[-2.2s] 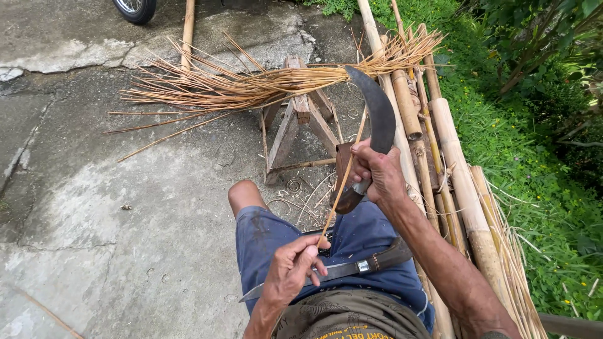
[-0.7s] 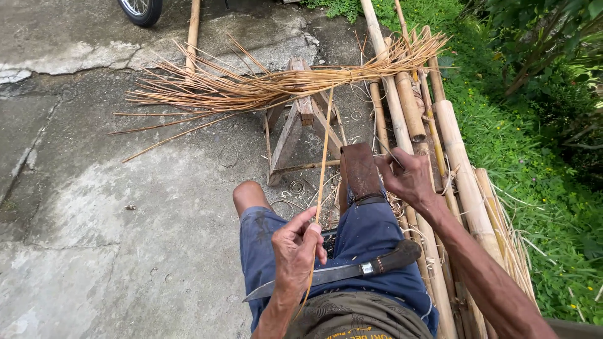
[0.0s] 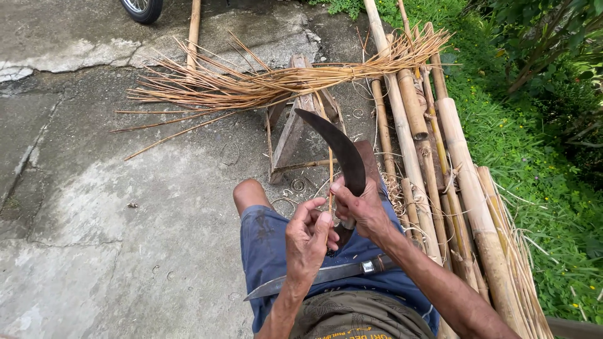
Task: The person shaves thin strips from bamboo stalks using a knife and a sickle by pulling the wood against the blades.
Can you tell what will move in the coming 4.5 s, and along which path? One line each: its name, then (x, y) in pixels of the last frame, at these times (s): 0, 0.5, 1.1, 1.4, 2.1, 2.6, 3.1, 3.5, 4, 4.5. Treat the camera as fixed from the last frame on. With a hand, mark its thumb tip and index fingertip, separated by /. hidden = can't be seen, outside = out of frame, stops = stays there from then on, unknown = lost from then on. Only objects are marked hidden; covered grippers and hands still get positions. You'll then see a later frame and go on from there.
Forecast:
curved sickle with dark handle: (353, 171) (358, 177) (395, 110) (361, 156) (315, 207) (349, 155) (308, 206) (359, 157) (348, 189) (351, 187)
long thin bamboo strip: (331, 188) (338, 198) (352, 186) (329, 186) (320, 186) (328, 189) (315, 184) (325, 188) (314, 188) (325, 179)
left hand: (328, 215)/(327, 206) (292, 185)/(296, 192) (323, 253)/(323, 250) (326, 213)/(331, 217) (321, 206)/(327, 205) (323, 222)/(327, 211) (317, 208)/(322, 204) (325, 223)/(326, 208) (314, 207)/(311, 183) (322, 194)/(324, 181)
right hand: (334, 186)/(336, 193) (339, 201)/(344, 201) (371, 122)/(376, 126) (351, 161)/(339, 158) (336, 214)/(336, 204) (348, 164)/(351, 164) (328, 214)/(326, 197) (350, 163)/(357, 164) (328, 209)/(326, 209) (327, 206)/(324, 197)

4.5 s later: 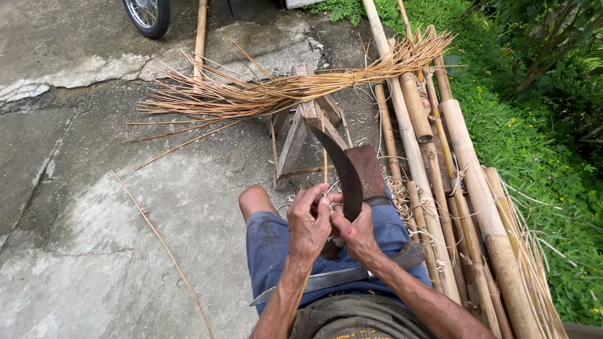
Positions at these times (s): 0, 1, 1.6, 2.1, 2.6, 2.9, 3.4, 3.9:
curved sickle with dark handle: (351, 191) (348, 204) (423, 168) (439, 164) (555, 36) outside (421, 35) (343, 167)
long thin bamboo strip: (326, 184) (322, 220) (357, 227) (375, 211) (405, 157) (378, 133) (359, 155) (339, 171)
left hand: (323, 199)/(325, 186) (298, 165)/(298, 173) (347, 293)/(352, 288) unknown
right hand: (328, 211)/(325, 201) (325, 223)/(327, 225) (390, 178)/(392, 178) (406, 171)/(408, 172) (469, 71)/(467, 71) outside/(449, 3) (392, 56)/(398, 59) (359, 178)/(363, 171)

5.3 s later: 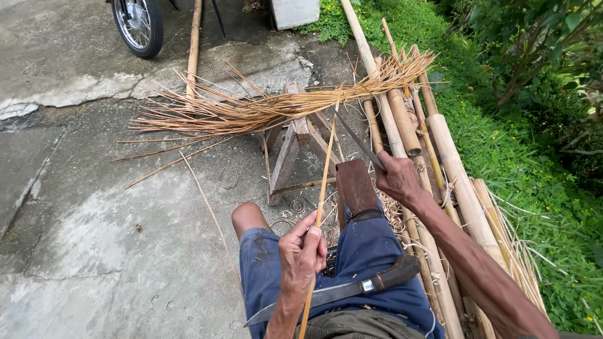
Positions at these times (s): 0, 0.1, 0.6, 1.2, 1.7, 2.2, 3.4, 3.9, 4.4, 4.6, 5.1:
curved sickle with dark handle: (372, 158) (359, 174) (317, 216) (322, 218) (364, 165) (320, 205) (322, 197) (346, 157) (351, 105) (354, 101) (307, 223)
left hand: (316, 228)/(320, 211) (314, 223)/(318, 207) (314, 223)/(320, 227) (321, 227)/(329, 233) (318, 228)/(320, 210) (325, 230)/(324, 210) (326, 227)/(326, 209) (329, 215)/(335, 215) (314, 266)/(320, 267) (315, 258)/(321, 257) (313, 231)/(314, 239)
right hand: (378, 162)/(380, 165) (377, 176)/(377, 179) (347, 221)/(341, 206) (351, 219)/(347, 209) (361, 179)/(355, 173) (332, 211)/(325, 197) (334, 204)/(337, 199) (333, 179)/(339, 183) (336, 126)/(341, 126) (343, 120)/(343, 124) (335, 226)/(330, 216)

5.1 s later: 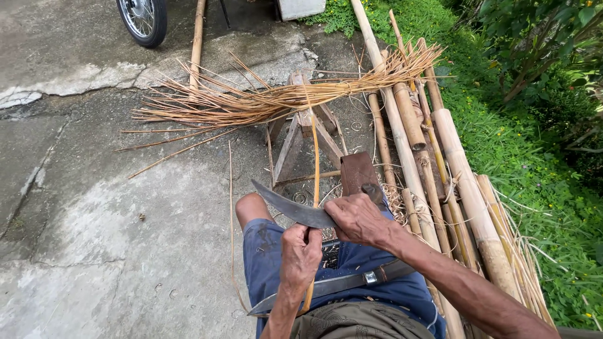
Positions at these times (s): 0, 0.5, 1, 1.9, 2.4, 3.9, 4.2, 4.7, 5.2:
curved sickle with dark handle: (311, 217) (377, 160) (302, 219) (308, 223) (338, 209) (350, 226) (351, 216) (330, 217) (333, 212)
long thin bamboo strip: (317, 193) (320, 195) (308, 196) (309, 198) (311, 204) (318, 203) (315, 211) (320, 202) (316, 202)
left hand: (317, 225)/(317, 233) (318, 243)/(323, 233) (311, 228)/(319, 232) (304, 233)/(315, 231) (309, 230)/(318, 225) (319, 234)/(325, 236) (317, 232)/(323, 232) (322, 235)/(327, 235) (318, 232)/(324, 232)
right hand: (338, 221)/(334, 210) (379, 166)/(382, 166) (331, 224)/(326, 212) (329, 213)/(322, 199) (340, 223)/(341, 191) (365, 237)/(370, 218) (371, 217)/(381, 215) (341, 235)/(351, 216) (344, 215)/(355, 214)

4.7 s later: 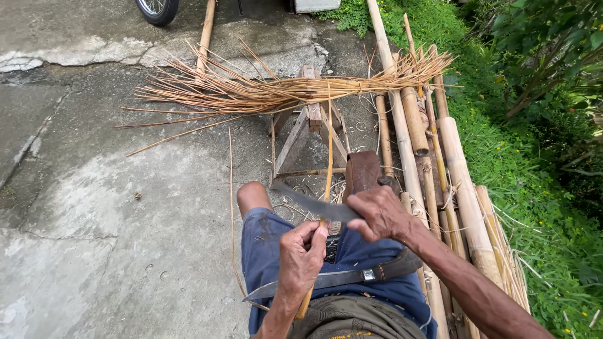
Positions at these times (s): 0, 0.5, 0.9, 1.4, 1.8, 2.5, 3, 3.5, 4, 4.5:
curved sickle with dark handle: (334, 212) (338, 207) (350, 178) (331, 209) (382, 175) (373, 130) (360, 136) (359, 101) (331, 191) (323, 197)
long thin bamboo strip: (327, 196) (322, 195) (327, 204) (324, 195) (320, 200) (338, 195) (316, 206) (337, 198) (329, 202) (324, 201)
left hand: (326, 229)/(331, 230) (321, 225)/(327, 226) (326, 236)/(332, 233) (323, 230)/(329, 232) (318, 233)/(324, 229) (320, 256)/(322, 250) (283, 261)/(278, 261) (319, 266)/(321, 273) (324, 217)/(334, 224) (319, 219)/(328, 228)
right hand: (345, 231)/(356, 212) (350, 211)/(360, 211) (358, 198)/(370, 200) (342, 220)/(357, 215) (382, 174)/(374, 187) (348, 147)/(353, 158) (337, 151)/(342, 159) (346, 110)/(347, 122) (346, 192)/(346, 186) (335, 194)/(337, 193)

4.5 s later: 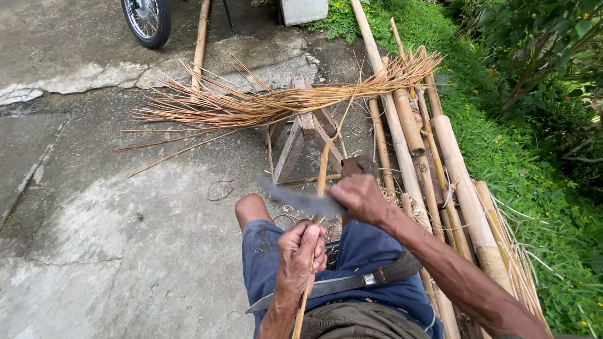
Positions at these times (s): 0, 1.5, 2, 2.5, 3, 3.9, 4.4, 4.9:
curved sickle with dark handle: (318, 204) (350, 184) (337, 224) (361, 186) (366, 137) (376, 121) (380, 131) (348, 174)
long thin bamboo strip: (318, 209) (331, 218) (332, 230) (328, 210) (335, 212) (343, 211) (341, 213) (294, 170)
left hand: (315, 227)/(324, 235) (325, 250)/(327, 253) (330, 248)/(327, 253) (326, 236)/(331, 243) (327, 247)/(333, 250) (337, 257)/(343, 244) (329, 257)/(337, 251) (265, 165)/(258, 151)
right hand: (330, 201)/(332, 200) (369, 184)/(372, 184) (363, 215)/(359, 209) (360, 191)/(364, 193) (342, 156)/(349, 164) (357, 133)/(360, 147) (353, 148)/(361, 157) (342, 195)/(347, 195)

